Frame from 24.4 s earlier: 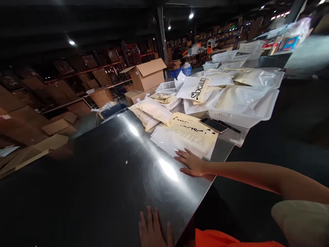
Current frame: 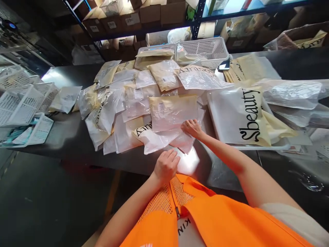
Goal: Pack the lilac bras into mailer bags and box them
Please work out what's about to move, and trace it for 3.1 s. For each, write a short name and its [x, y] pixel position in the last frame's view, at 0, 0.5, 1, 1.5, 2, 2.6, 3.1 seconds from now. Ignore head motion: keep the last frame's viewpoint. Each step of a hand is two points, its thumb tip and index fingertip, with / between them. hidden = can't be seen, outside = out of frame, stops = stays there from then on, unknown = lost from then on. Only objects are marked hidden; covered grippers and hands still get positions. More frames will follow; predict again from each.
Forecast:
frosted and cream packaged bra bag: [174, 113] [176, 111] [172, 158] [175, 182] [178, 189] [167, 176] [170, 176]
frosted Sbeauty packaged bra bag: [154, 137] [154, 137] [154, 137] [159, 132] [159, 125] [175, 167] [175, 166]
frosted and cream packaged bra bag: [186, 139] [186, 139] [186, 139] [186, 139] [186, 139] [186, 139] [194, 127]
left hand: [176, 161]/[180, 159] [177, 165]/[180, 162] [179, 165]/[179, 168] [180, 195]/[182, 196] [187, 214]/[186, 215] [174, 178]/[178, 179] [170, 176]/[173, 182]
right hand: [183, 126]/[184, 127] [183, 124]/[184, 124] [186, 168]/[184, 168] [170, 138]/[170, 139] [170, 113]/[171, 115] [182, 150]/[181, 152] [193, 123]/[192, 126]

